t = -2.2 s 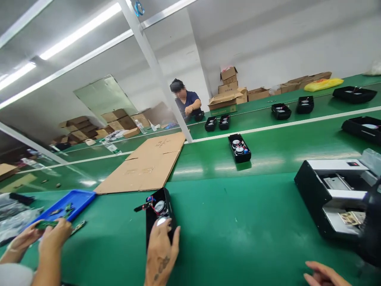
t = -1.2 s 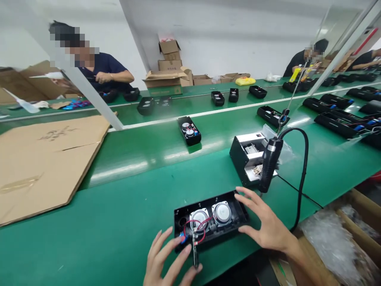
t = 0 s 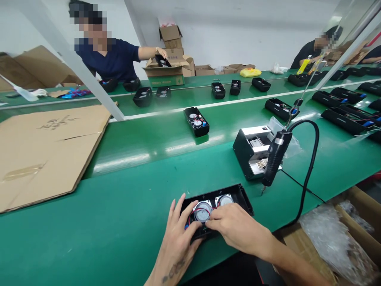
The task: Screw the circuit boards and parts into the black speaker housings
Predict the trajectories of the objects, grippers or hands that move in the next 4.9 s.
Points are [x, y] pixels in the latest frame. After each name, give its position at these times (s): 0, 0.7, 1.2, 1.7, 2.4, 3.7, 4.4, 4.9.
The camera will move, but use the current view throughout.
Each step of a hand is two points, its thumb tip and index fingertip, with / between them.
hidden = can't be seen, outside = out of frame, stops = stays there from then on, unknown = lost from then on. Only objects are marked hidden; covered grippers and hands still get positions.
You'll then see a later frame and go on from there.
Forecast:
black speaker housing: [214, 211] [215, 212] [218, 198] [213, 196] [216, 197] [218, 204] stops
black electric screwdriver: [276, 158] [276, 158] [276, 158] [276, 158] [276, 158] [295, 155] [311, 190] hidden
small wired circuit board: [205, 225] hidden hidden hidden hidden [227, 212] stops
left hand: [197, 227]/[201, 225] [206, 234]/[206, 224] [204, 221]/[205, 214] [204, 214]/[195, 212] [203, 219]/[201, 215] [213, 222]/[209, 220] [213, 222]/[211, 221] [212, 225]/[209, 222]
right hand: [215, 223]/[212, 232] [219, 232]/[214, 239] [212, 219]/[203, 211] [209, 212]/[203, 203] [211, 214]/[203, 205] [268, 158]/[278, 155] [256, 191]/[270, 176] unknown

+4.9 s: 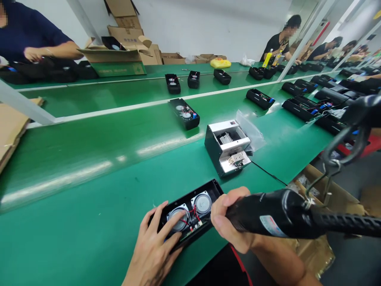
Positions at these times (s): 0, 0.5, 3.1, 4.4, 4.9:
black speaker housing: [190, 214] [190, 212] [199, 208] [190, 194] [166, 182]
black electric screwdriver: hidden hidden [269, 226] [243, 159] [243, 159]
left hand: [185, 239]/[181, 237] [186, 237]/[181, 236] [194, 232]/[193, 228] [173, 204]/[173, 207] [149, 176]/[149, 179]

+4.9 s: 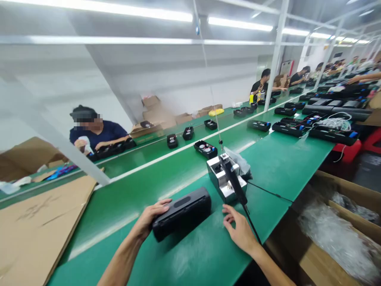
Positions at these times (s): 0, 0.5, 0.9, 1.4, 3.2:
black speaker housing: [182, 213] [156, 177] [163, 174] stops
left hand: [169, 207]/[170, 211] [170, 173]/[166, 169] [123, 214]/[146, 199] [159, 220]/[155, 213] [172, 232]/[172, 215]
right hand: [226, 222]/[222, 207] [225, 224]/[218, 220] [224, 225]/[220, 226] [225, 227]/[221, 227] [184, 211]/[180, 210]

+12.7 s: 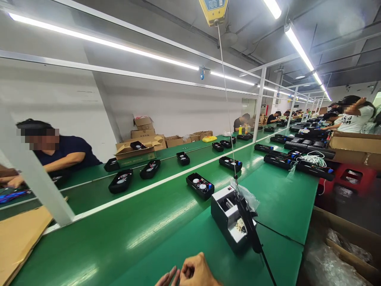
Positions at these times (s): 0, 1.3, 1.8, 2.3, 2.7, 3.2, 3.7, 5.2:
right hand: [181, 280]/[184, 281] [180, 285]/outside outside/[170, 277] [182, 272]/[174, 271] [184, 279]/outside [184, 281]/outside outside outside

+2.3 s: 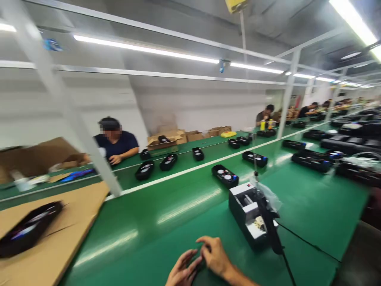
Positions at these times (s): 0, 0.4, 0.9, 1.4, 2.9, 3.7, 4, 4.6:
left hand: [191, 266]/[195, 252] outside outside outside outside outside outside outside
right hand: [202, 249]/[195, 247] [203, 255]/[198, 260] [203, 256]/[197, 262] outside outside outside outside outside

